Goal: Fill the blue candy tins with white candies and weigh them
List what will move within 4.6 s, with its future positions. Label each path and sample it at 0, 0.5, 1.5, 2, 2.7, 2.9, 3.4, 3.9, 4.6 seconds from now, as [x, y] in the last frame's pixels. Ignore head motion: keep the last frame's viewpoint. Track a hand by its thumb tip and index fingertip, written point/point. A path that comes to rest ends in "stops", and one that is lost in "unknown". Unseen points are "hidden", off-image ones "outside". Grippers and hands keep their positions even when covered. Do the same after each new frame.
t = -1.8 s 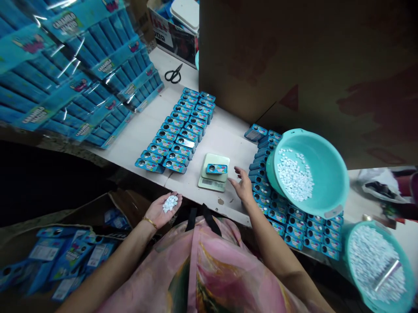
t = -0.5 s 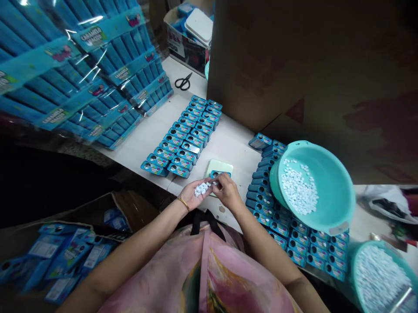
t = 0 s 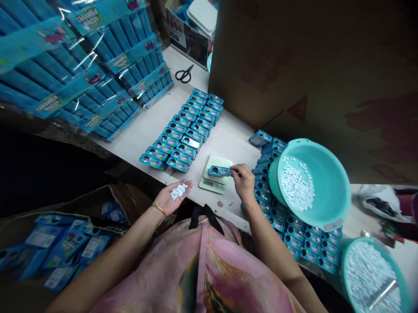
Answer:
blue candy tin: [219, 171] [219, 172] [219, 172] [217, 172] [219, 171] [219, 171] [182, 179] [173, 172] [173, 172]
blue candy tin: [262, 137] [262, 137] [262, 137] [262, 137] [262, 137] [262, 137] [262, 137] [261, 136] [216, 168]
handful of white candies: [178, 190] [186, 211] [186, 204] [187, 193] [191, 213] [190, 210] [159, 205] [158, 193] [174, 202]
left hand: [180, 185]/[185, 180] [189, 204]/[194, 199] [190, 198]/[196, 191] [189, 188]/[196, 182] [194, 208]/[202, 203] [193, 206]/[201, 202] [161, 198]/[167, 191] [160, 188]/[164, 181] [177, 195]/[182, 190]
right hand: [234, 171]/[230, 170] [194, 211]/[190, 205] [194, 203]/[191, 199] [226, 178]/[223, 172] [201, 213]/[200, 210] [206, 204]/[205, 195] [189, 186]/[187, 182] [250, 142]/[253, 136] [219, 171]/[216, 161]

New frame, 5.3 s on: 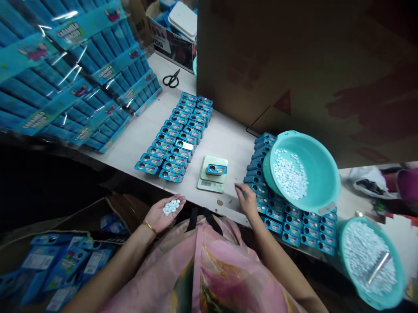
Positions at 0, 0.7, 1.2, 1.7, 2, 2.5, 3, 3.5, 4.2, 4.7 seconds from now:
handful of white candies: hidden hidden hidden hidden [200, 180] [201, 178] [184, 201] [186, 204] [198, 203] [202, 200]
left hand: [172, 200]/[178, 194] [276, 148]/[283, 153] [187, 175]/[196, 174] [197, 169]/[206, 170] [204, 170]/[210, 169] [203, 169]/[206, 167] [186, 194]/[189, 191] [189, 198]/[194, 193] [202, 201]/[207, 191] [209, 194]/[214, 188]
right hand: [238, 189]/[234, 186] [238, 194]/[238, 184] [221, 174]/[219, 166] [204, 192]/[195, 188] [213, 188]/[201, 183] [226, 180]/[222, 170] [229, 175]/[234, 162] [228, 199]/[222, 197] [216, 196]/[211, 191] [212, 194]/[209, 194]

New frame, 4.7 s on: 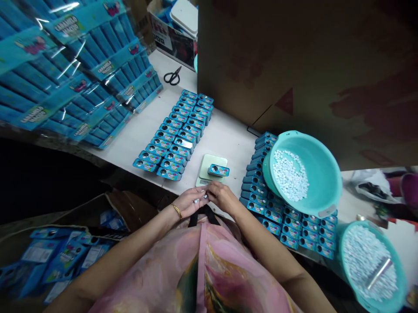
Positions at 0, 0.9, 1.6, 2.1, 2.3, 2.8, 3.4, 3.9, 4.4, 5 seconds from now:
blue candy tin: [219, 170] [219, 170] [218, 150] [218, 110] stops
blue candy tin: [254, 208] [254, 208] [254, 208] [254, 208] [254, 208] [249, 203] [209, 164] [214, 165] [214, 165] [205, 172]
handful of white candies: [199, 199] [176, 208] [168, 209] [166, 207] [172, 197] [182, 198] [178, 201] [171, 198] [175, 196] [190, 176]
left hand: [206, 193]/[211, 187] [181, 204]/[185, 197] [172, 202]/[175, 193] [169, 199]/[166, 193] [176, 192]/[177, 182] [187, 194]/[192, 187] [183, 197]/[187, 189] [174, 191]/[180, 187] [179, 192]/[184, 185] [190, 166]/[195, 164]
right hand: [209, 194]/[206, 193] [226, 199]/[222, 193] [223, 153]/[222, 143] [223, 122]/[223, 111] [229, 183]/[226, 174] [254, 209]/[250, 206] [212, 168]/[209, 167] [245, 178]/[242, 175] [229, 174]/[227, 165] [215, 175]/[210, 165]

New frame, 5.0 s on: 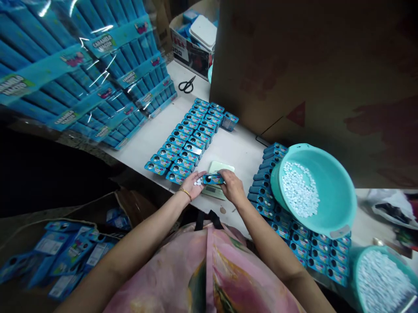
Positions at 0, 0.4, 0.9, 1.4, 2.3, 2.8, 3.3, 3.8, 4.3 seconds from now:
blue candy tin: [213, 179] [221, 175] [218, 182] [226, 175] stops
handful of white candies: [198, 182] [205, 178] [204, 181] [192, 191] [184, 203] [201, 217] [204, 201] [184, 205] [183, 208]
left hand: [198, 172]/[203, 171] [204, 170]/[209, 168] [204, 172]/[209, 170] [193, 183]/[197, 182] [188, 201]/[192, 192] [209, 215]/[214, 206] [210, 199]/[216, 191] [189, 203]/[193, 194] [188, 204]/[192, 196]
right hand: [222, 183]/[218, 173] [222, 183]/[216, 173] [227, 188]/[221, 176] [228, 179]/[231, 172] [255, 190]/[254, 184] [208, 214]/[203, 211] [221, 194]/[217, 193] [246, 186]/[242, 184] [241, 187]/[244, 178]

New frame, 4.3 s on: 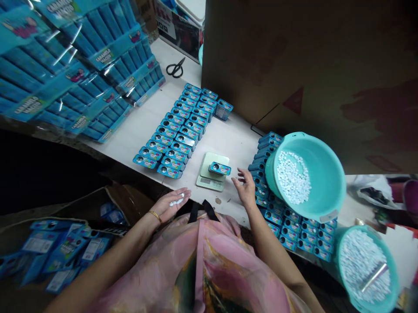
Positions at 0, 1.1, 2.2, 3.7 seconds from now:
blue candy tin: [261, 201] [256, 189] [215, 171] [221, 170]
handful of white candies: [176, 201] [179, 191] [176, 204] [204, 174]
left hand: [182, 197]/[185, 189] [184, 187]/[188, 178] [179, 199]/[185, 191] [209, 165]/[213, 164]
right hand: [235, 178]/[238, 168] [249, 196]/[248, 187] [213, 202]/[209, 197] [219, 181]/[210, 172]

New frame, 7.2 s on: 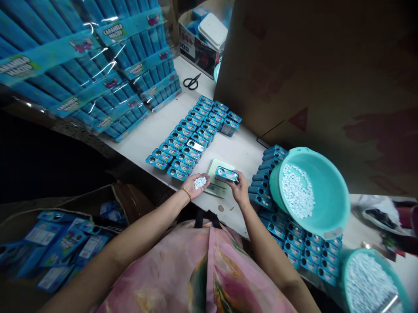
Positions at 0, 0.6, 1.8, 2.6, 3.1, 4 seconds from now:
blue candy tin: [227, 174] [224, 174] [224, 174] [214, 183] [223, 173] [224, 174]
handful of white candies: [200, 182] [188, 197] [193, 197] [201, 182] [190, 188] [182, 201]
left hand: [200, 175]/[204, 174] [190, 191]/[194, 188] [195, 191]/[199, 188] [204, 174]/[207, 173] [191, 181]/[194, 179] [185, 194]/[188, 192]
right hand: [229, 180]/[230, 172] [244, 192]/[245, 186] [230, 184]/[237, 173] [223, 190]/[219, 178] [225, 178]/[228, 170] [245, 194]/[245, 189]

